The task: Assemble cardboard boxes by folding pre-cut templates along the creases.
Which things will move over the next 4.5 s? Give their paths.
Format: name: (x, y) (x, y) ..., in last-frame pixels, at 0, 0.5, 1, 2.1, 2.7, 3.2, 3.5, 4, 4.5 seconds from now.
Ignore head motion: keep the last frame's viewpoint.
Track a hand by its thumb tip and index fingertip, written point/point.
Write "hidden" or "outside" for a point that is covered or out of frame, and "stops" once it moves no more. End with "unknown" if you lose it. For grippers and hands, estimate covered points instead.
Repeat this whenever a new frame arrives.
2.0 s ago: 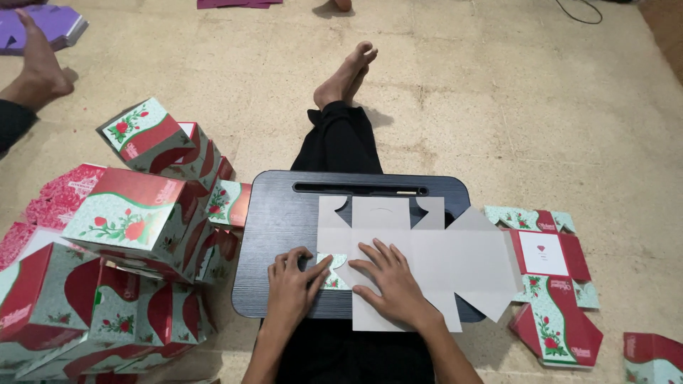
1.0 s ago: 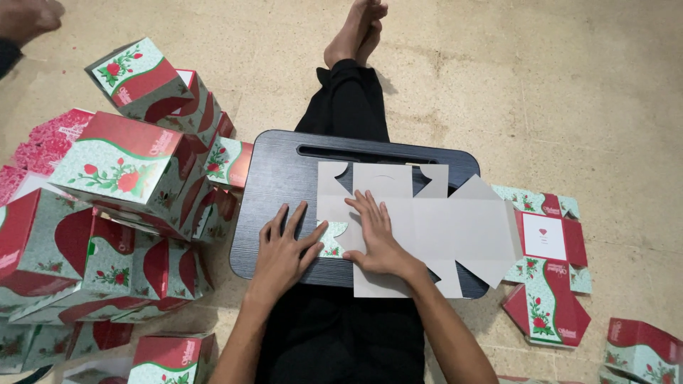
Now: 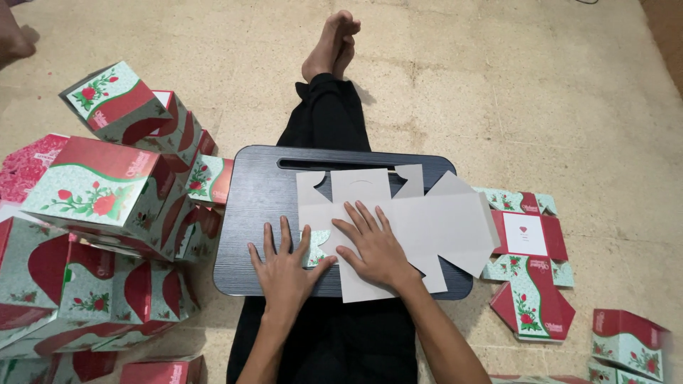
left hand: (336, 260)/(310, 229) (300, 199)/(298, 183) (330, 182)/(329, 167) (342, 245)/(326, 216) (341, 247)/(323, 220) (340, 248)/(324, 221) (341, 249)/(326, 223) (338, 246)/(323, 220) (331, 251)/(316, 222)
right hand: (334, 249)/(332, 221) (336, 249)/(332, 221) (336, 248)/(333, 220) (336, 257)/(335, 224) (330, 203)/(336, 150) (318, 205)/(313, 154) (302, 205)/(296, 157) (336, 207)/(336, 173) (372, 254)/(356, 240)

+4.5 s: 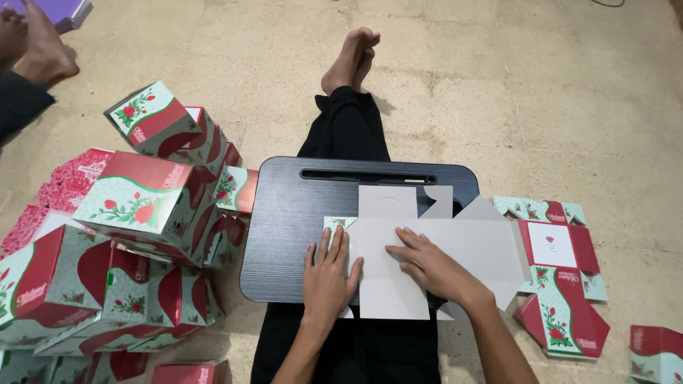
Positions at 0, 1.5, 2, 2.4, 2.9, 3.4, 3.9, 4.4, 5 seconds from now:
red and green floral cardboard box template: (422, 250) (418, 243) (417, 243) (419, 242) (421, 233) (416, 231) (419, 233) (407, 227) (398, 226)
left hand: (360, 261)/(346, 231) (377, 279)/(376, 278) (382, 264)/(384, 255) (381, 254)/(380, 251) (383, 259)/(379, 255) (384, 261)/(380, 255) (380, 260)/(377, 254) (383, 263)/(379, 260) (385, 266)/(381, 263)
right hand: (401, 264)/(384, 250) (453, 295)/(444, 282) (465, 282)/(454, 281) (449, 275)/(444, 263) (419, 264)/(420, 250) (409, 264)/(408, 252) (424, 260)/(425, 245) (418, 268)/(402, 249) (410, 274)/(403, 250)

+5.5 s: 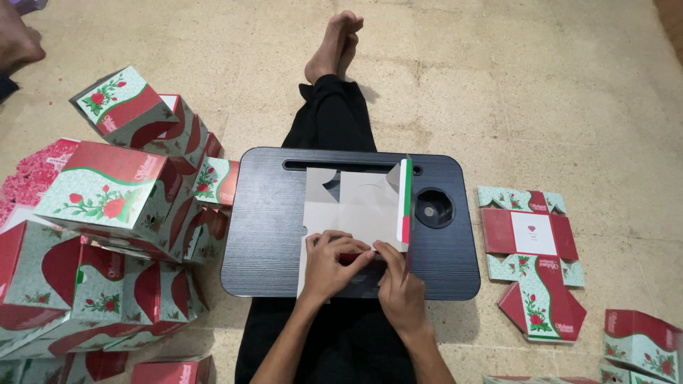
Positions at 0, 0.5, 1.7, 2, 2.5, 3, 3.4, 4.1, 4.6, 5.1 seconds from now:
red and green floral cardboard box template: (368, 217) (369, 219) (361, 220) (364, 218) (365, 217) (371, 217) (380, 217) (362, 240) (364, 249) (357, 251)
left hand: (374, 255)/(370, 255) (372, 260)/(369, 250) (324, 266)/(314, 268) (343, 264)/(332, 267) (347, 258)/(338, 260) (351, 257)/(345, 258) (362, 257)/(362, 259) (400, 301)/(401, 270) (397, 295)/(414, 274) (386, 241)/(388, 238)
right hand: (389, 265)/(379, 244) (384, 265)/(380, 253) (387, 259)/(380, 254) (384, 260)/(377, 255) (384, 260)/(377, 252) (397, 256)/(388, 231) (398, 256)/(399, 229) (395, 259)/(383, 245) (414, 244)/(415, 239) (317, 334)/(311, 304)

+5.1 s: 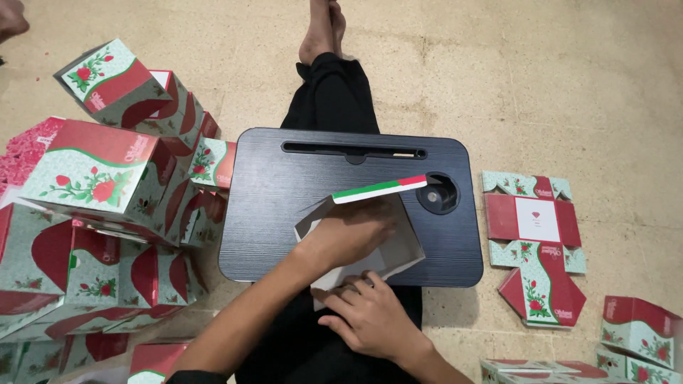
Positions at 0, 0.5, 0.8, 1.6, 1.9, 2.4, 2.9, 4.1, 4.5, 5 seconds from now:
red and green floral cardboard box template: (361, 237) (361, 213) (362, 207) (367, 195) (365, 194) (374, 194) (373, 190) (378, 192) (375, 193) (368, 198)
left hand: (390, 226)/(393, 223) (340, 231)/(351, 225) (327, 234)/(344, 228) (359, 235)/(363, 237) (366, 234)/(364, 231) (380, 229)/(373, 235) (372, 215)/(374, 193) (387, 280)/(398, 261) (334, 262)/(342, 247) (346, 249)/(351, 225)
right hand: (320, 319)/(313, 289) (364, 289)/(376, 240) (377, 273)/(374, 246) (412, 247)/(389, 233) (404, 265)/(392, 264) (422, 224)/(415, 222) (420, 209)/(414, 206) (393, 222)/(386, 220) (389, 231)/(381, 225) (382, 221)/(377, 219)

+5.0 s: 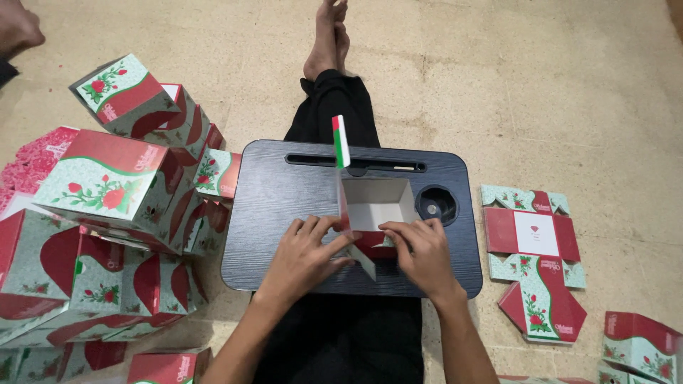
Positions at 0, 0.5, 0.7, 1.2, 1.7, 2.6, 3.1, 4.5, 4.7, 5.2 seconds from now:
red and green floral cardboard box template: (372, 209) (366, 200) (364, 201) (370, 201) (365, 206) (370, 225) (374, 207) (373, 214) (371, 218) (373, 220)
left hand: (350, 259)/(356, 235) (348, 222)/(338, 214) (347, 218)/(335, 211) (352, 217)/(346, 213) (337, 217)/(343, 212) (355, 220)/(341, 206) (358, 202)/(344, 200) (354, 216)/(347, 203) (360, 203)/(360, 195) (363, 210)/(362, 209)
right hand: (386, 231)/(380, 229) (391, 218)/(385, 215) (391, 215)/(385, 213) (380, 225)/(374, 202) (349, 265)/(352, 242) (379, 240)/(384, 228) (383, 235)/(380, 241) (377, 231)/(385, 249) (399, 212)/(403, 238) (401, 210)/(412, 239)

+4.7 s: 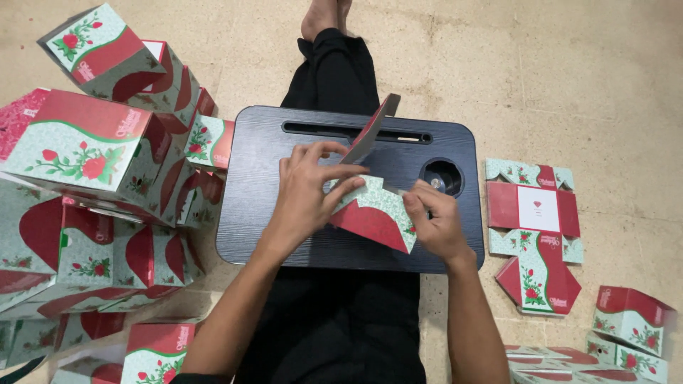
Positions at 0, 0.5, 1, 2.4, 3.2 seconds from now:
red and green floral cardboard box template: (374, 198) (376, 201) (375, 196) (384, 199) (378, 215)
left hand: (363, 183)/(363, 174) (365, 190)/(364, 189) (370, 182)/(361, 176) (344, 180)/(353, 169) (332, 220)/(331, 197)
right hand: (404, 193)/(407, 220) (406, 191)/(417, 221) (394, 191)/(400, 215) (439, 194)/(461, 164) (416, 234)/(426, 196)

